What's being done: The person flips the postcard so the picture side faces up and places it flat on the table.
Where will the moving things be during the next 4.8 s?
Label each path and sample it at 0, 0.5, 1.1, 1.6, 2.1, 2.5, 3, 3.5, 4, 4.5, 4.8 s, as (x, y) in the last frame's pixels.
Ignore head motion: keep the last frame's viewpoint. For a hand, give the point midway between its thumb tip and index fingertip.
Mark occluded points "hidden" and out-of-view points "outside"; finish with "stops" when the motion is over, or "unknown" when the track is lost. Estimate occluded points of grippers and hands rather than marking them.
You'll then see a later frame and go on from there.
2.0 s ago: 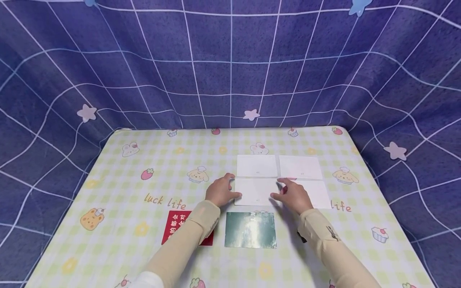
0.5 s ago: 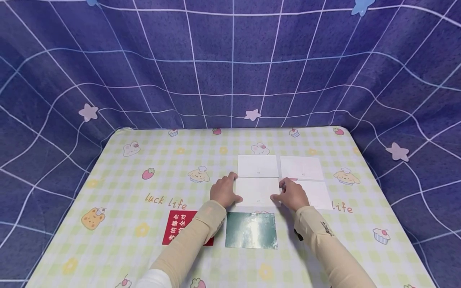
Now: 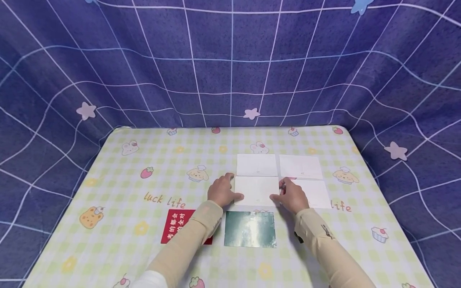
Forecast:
blue postcard with white back: (256, 191) (257, 191) (257, 192) (257, 192) (259, 190) (260, 189) (261, 186) (261, 180) (263, 184) (263, 189) (264, 190)
right hand: (271, 193) (271, 193) (272, 194) (274, 193) (276, 191) (278, 190) (277, 187) (286, 185) (279, 186) stops

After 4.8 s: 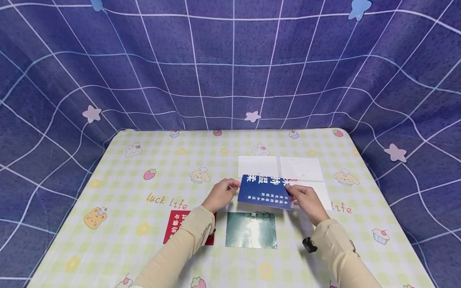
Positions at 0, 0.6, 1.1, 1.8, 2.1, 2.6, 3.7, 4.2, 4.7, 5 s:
blue postcard with white back: (264, 191) (263, 190) (263, 190) (262, 190) (257, 187) (246, 185) (215, 184) (204, 185) (198, 187) (197, 189)
left hand: (234, 189) (238, 187) (238, 188) (237, 188) (232, 185) (222, 184) (191, 185) (180, 185) (174, 189) (173, 191)
right hand: (280, 190) (282, 192) (280, 191) (278, 187) (273, 184) (262, 184) (230, 183) (218, 184) (213, 186) (212, 188)

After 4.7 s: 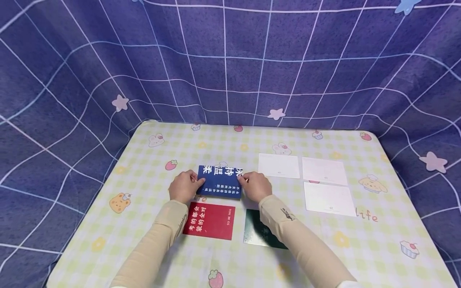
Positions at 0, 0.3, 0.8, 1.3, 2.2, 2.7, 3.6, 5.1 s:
left hand: (196, 181) (194, 183) (195, 186) (195, 186) (194, 185) (196, 181) (218, 179) (253, 176)
right hand: (234, 182) (232, 184) (232, 185) (232, 187) (233, 188) (235, 191) (245, 184) (273, 180)

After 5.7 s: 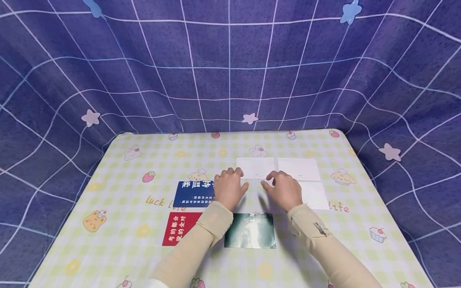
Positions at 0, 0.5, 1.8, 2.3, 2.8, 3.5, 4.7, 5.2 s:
left hand: (241, 180) (250, 181) (270, 187) (275, 188) (279, 190) stops
right hand: (260, 181) (270, 181) (297, 185) (305, 186) (313, 189) (316, 190) (315, 190) (318, 196)

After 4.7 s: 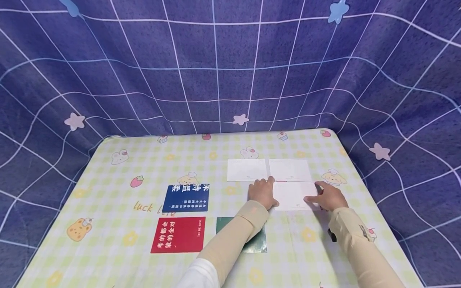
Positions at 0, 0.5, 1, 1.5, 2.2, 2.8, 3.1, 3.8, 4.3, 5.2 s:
green postcard with white back: (295, 196) (296, 196) (296, 196) (296, 196) (298, 195) (298, 195) (297, 195) (291, 190) (282, 189) (266, 187)
left hand: (271, 193) (272, 192) (271, 195) (271, 197) (271, 194) (270, 196) (268, 195) (263, 191) (254, 190) (237, 189)
right hand: (307, 191) (309, 197) (311, 196) (310, 195) (312, 198) (312, 197) (311, 195) (305, 191) (297, 189) (282, 186)

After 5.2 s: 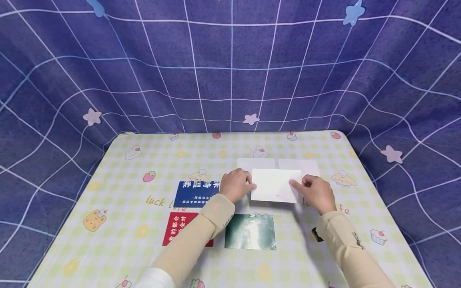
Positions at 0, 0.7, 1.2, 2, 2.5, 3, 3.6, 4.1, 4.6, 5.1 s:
green postcard with white back: (277, 186) (262, 187) (258, 189) (259, 185) (262, 184) (263, 187) (264, 189) (262, 187) (256, 185) (252, 187)
left hand: (248, 187) (235, 189) (230, 191) (231, 190) (233, 186) (234, 184) (235, 186) (237, 182) (231, 182) (227, 185)
right hand: (292, 185) (278, 186) (274, 189) (280, 182) (282, 190) (278, 187) (280, 185) (278, 183) (272, 181) (267, 184)

